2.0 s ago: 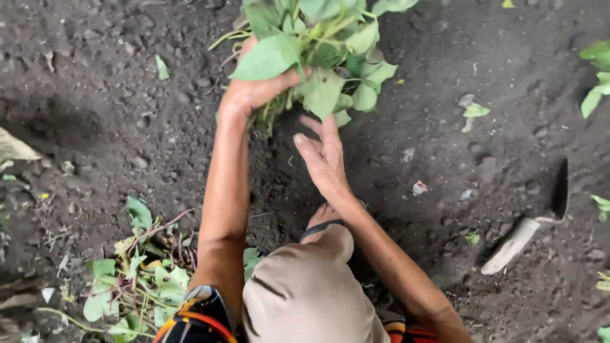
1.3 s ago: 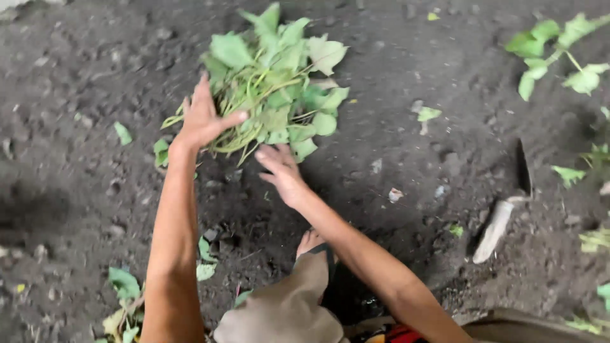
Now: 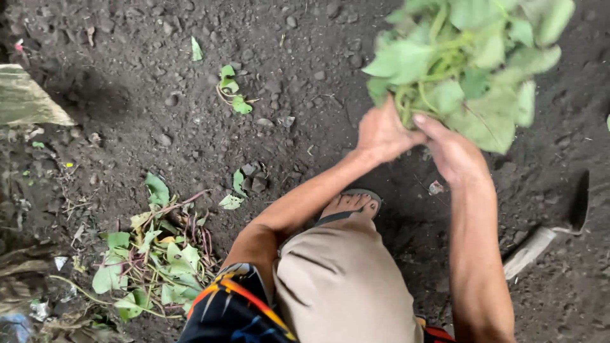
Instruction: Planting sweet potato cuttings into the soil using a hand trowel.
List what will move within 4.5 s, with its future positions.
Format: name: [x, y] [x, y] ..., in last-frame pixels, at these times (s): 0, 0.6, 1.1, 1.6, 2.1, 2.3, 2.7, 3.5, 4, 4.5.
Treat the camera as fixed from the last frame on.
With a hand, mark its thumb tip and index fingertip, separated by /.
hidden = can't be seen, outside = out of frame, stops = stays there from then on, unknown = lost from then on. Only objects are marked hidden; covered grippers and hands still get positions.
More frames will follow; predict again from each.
large bundle of sweet potato cuttings: [462, 69] [290, 17] outside stops
hand trowel: [551, 232] [551, 232] [551, 232] [551, 232] [551, 232] [551, 232] [564, 236] outside outside outside
small leafy sprig: [232, 91] [232, 91] [238, 83] [289, 118] [311, 107] hidden hidden hidden hidden hidden
left hand: [436, 134]/[409, 108] [291, 44]/[263, 20] [237, 81]/[222, 74] [290, 115]/[288, 107] [292, 164]/[294, 153] [326, 141]/[331, 131] [452, 118]/[465, 94] [454, 111]/[458, 91] [448, 112]/[450, 102] [476, 113]/[466, 99]
right hand: [419, 111]/[410, 118] [408, 94]/[421, 62] [425, 126]/[426, 117] [294, 151]/[313, 104] [317, 123]/[320, 92] [361, 79]/[387, 29] [525, 231]/[570, 246] [598, 163]/[588, 171] outside outside

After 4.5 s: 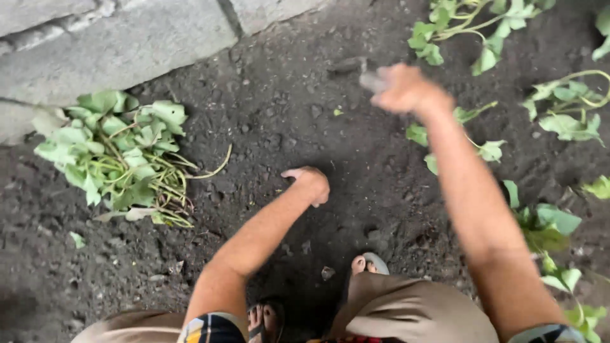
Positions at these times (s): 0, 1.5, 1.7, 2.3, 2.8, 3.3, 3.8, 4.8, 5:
hand trowel: [367, 76] [364, 67] [365, 88] [374, 87] [382, 95] [380, 96] [300, 112] [292, 156] [292, 156]
left hand: [319, 205]/[312, 191] [431, 156]/[442, 103] [379, 151]/[384, 98] [400, 128]/[405, 87] [406, 125]/[415, 86] [400, 130]/[410, 91] [301, 146]/[289, 117] [196, 197]/[196, 199] [189, 209]/[188, 211]
right hand: [367, 95]/[376, 74] [385, 100]/[378, 65] [403, 127]/[382, 92] [390, 125]/[388, 108] [389, 122]/[393, 102] [382, 134]/[385, 105] [310, 150]/[308, 139] [262, 184]/[264, 179] [226, 176]/[227, 172]

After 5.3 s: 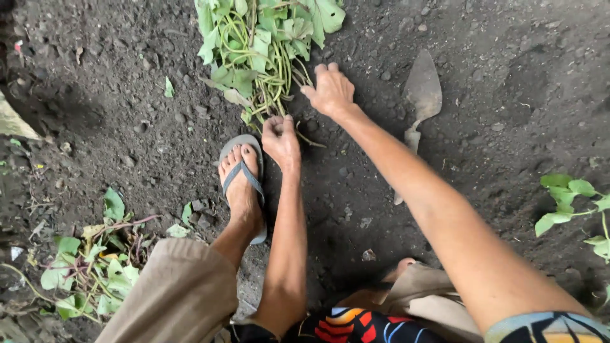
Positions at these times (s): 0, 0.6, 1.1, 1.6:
small bunch of sweet potato cuttings: hidden [308, 23] [325, 43] [459, 60]
left hand: [286, 118]/[285, 126] [290, 116]/[287, 115] [356, 61]/[344, 49] [422, 100]/[425, 76]
right hand: [302, 88]/[318, 77] [338, 59]/[337, 56] [416, 56]/[414, 57] [443, 115]/[434, 127]

